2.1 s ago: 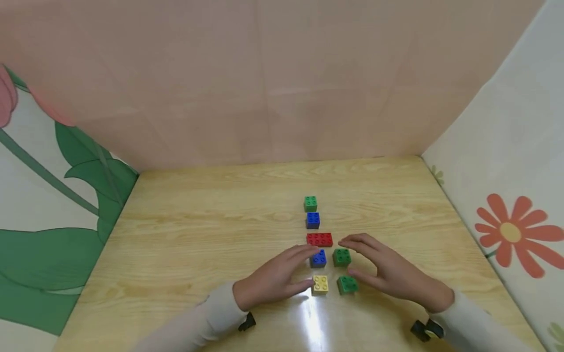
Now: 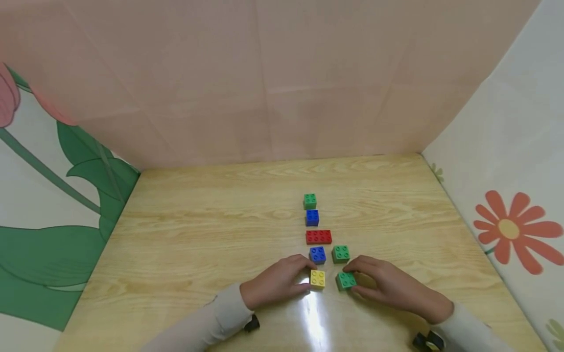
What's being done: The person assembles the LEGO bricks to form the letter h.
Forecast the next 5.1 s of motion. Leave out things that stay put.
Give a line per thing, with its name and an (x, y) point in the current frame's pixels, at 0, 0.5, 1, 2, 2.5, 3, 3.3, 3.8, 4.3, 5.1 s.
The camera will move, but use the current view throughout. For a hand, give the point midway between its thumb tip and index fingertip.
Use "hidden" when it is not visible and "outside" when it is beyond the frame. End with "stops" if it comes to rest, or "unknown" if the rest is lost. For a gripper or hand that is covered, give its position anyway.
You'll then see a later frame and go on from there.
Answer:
green square brick: (346, 281) (340, 279) (335, 269) (321, 273) stops
right hand: (357, 282) (352, 280) (347, 273) (333, 275) (333, 276) stops

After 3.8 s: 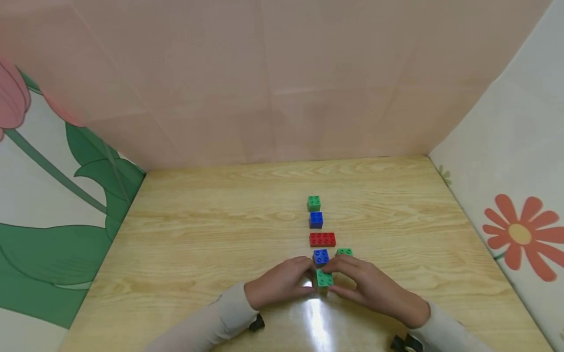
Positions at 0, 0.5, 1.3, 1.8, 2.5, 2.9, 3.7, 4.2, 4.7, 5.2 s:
yellow square brick: (322, 290) (322, 291) (321, 290) (321, 290) (321, 291) (321, 291) (321, 291) (315, 288) (303, 280) (292, 271)
green square brick: (324, 280) (324, 280) (323, 279) (323, 279) (322, 280) (323, 280) (322, 280) (317, 275) (304, 268) (292, 260)
left hand: (329, 284) (327, 284) (331, 282) (332, 281) (333, 281) (332, 283) (331, 282) (322, 280) (310, 273) (299, 265)
right hand: (336, 282) (337, 284) (336, 284) (335, 284) (334, 283) (335, 283) (334, 281) (341, 274) (349, 260) (353, 257)

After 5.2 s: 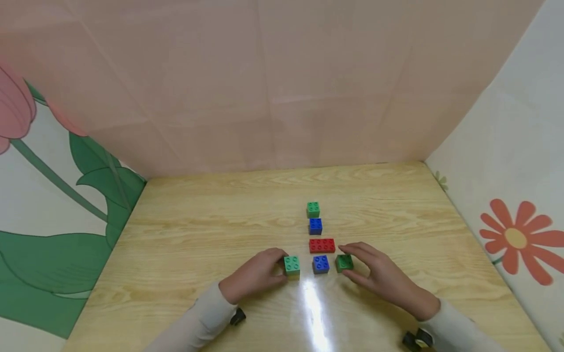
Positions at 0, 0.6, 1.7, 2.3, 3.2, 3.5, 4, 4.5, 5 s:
yellow square brick: (293, 277) (285, 266) (276, 259) stops
green square brick: (292, 265) (283, 255) (275, 249) stops
green square brick: (344, 263) (344, 263) (345, 264) (344, 265) (340, 261) (339, 261) (338, 261) (335, 261) (329, 259)
left hand: (299, 270) (291, 262) (285, 251) (300, 246) (322, 259) (326, 262) stops

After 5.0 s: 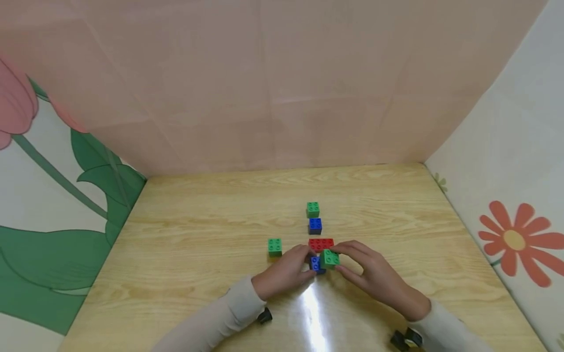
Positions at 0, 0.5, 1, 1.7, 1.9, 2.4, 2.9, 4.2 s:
green square brick: (330, 258) (323, 260) (319, 263) stops
right hand: (344, 259) (337, 261) (334, 264) (333, 265) (333, 266) stops

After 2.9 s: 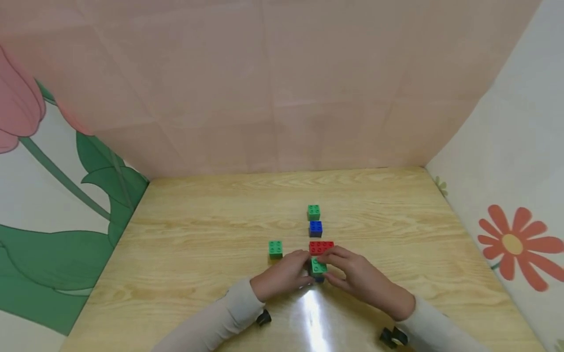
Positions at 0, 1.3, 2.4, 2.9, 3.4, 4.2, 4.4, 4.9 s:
left hand: (326, 272) (327, 271) (302, 244) (287, 248) (284, 249) (285, 252) (286, 252) (289, 256)
right hand: (331, 271) (330, 271) (336, 251) (338, 244) (338, 248) (339, 252) (341, 251) (343, 249)

